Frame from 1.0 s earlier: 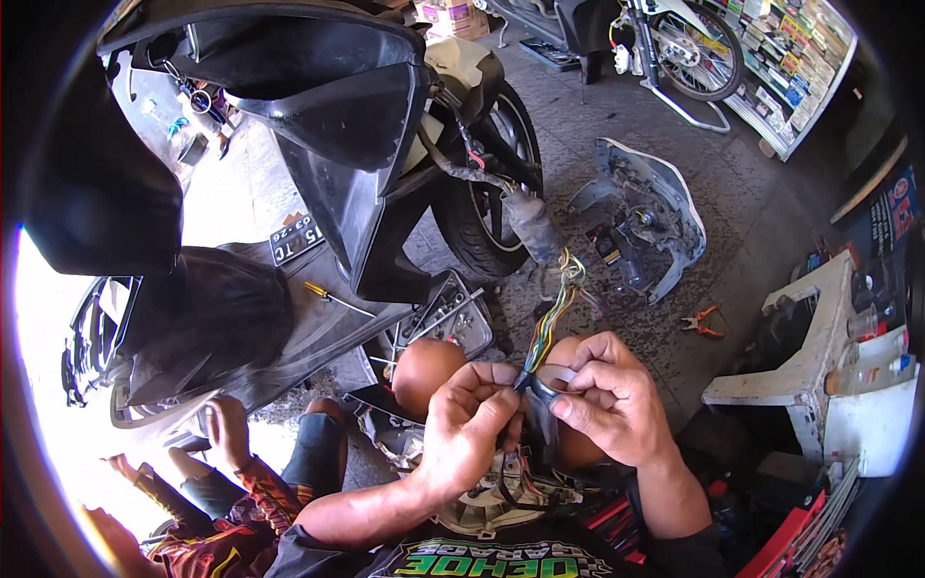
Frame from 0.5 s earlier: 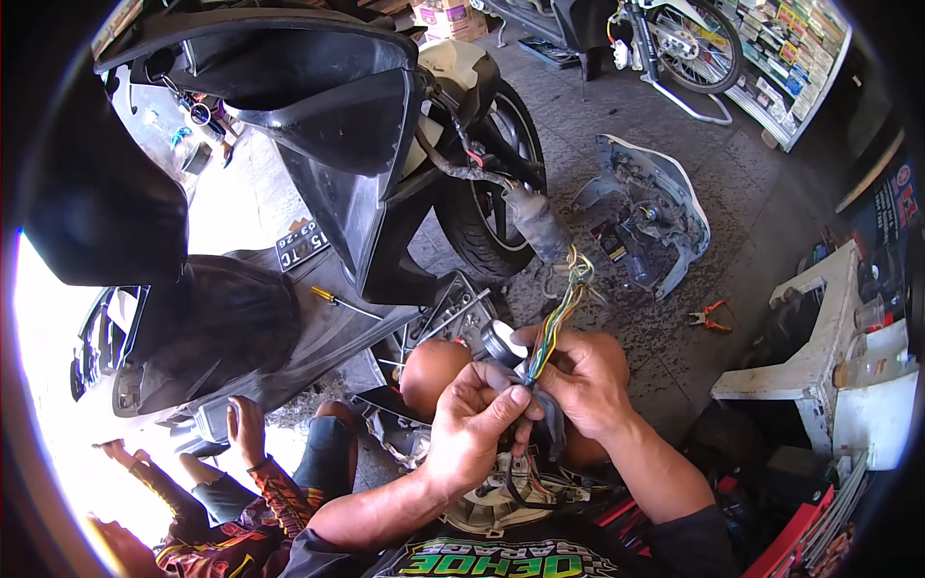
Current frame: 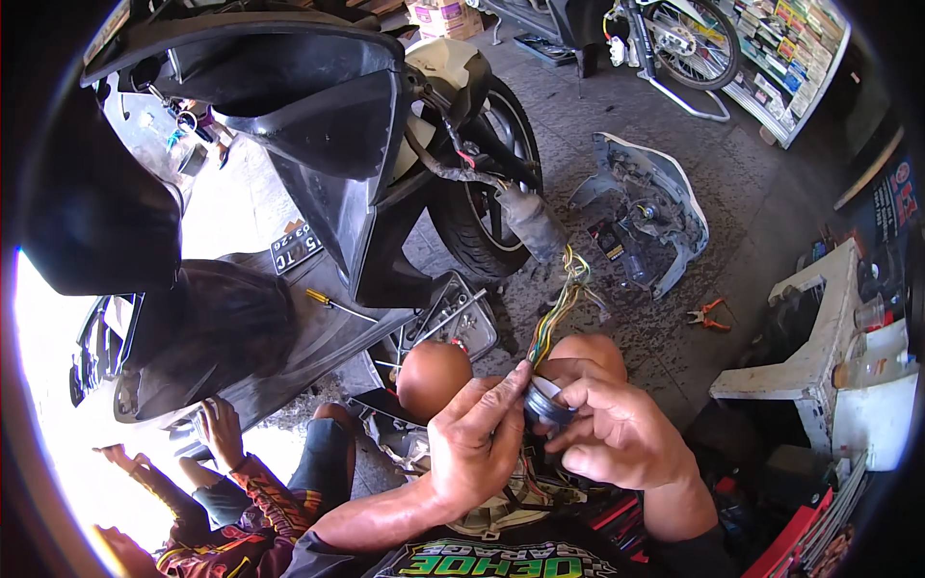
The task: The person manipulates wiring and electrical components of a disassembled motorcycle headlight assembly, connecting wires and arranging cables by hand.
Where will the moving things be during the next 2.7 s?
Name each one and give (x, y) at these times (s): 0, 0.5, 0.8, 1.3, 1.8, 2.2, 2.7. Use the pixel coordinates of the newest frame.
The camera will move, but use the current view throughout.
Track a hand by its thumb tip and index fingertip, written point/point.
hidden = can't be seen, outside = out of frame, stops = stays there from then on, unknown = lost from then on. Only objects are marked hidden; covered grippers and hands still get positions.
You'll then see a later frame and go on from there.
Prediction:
black electrical tape roll: (548, 403) (541, 391) (507, 348) (552, 401) (529, 355) (523, 377) (557, 385)
left hand: (518, 400)/(526, 362) (513, 388)/(510, 383) (514, 394)/(513, 379) (526, 407)/(531, 364) (519, 390)/(522, 385) (530, 397)/(533, 372) (525, 384)/(526, 368)
right hand: (559, 451)/(556, 412) (538, 403)/(552, 392) (525, 376)/(534, 360) (549, 453)/(556, 412) (545, 386)/(553, 374) (540, 372)/(541, 343) (555, 403)/(557, 394)

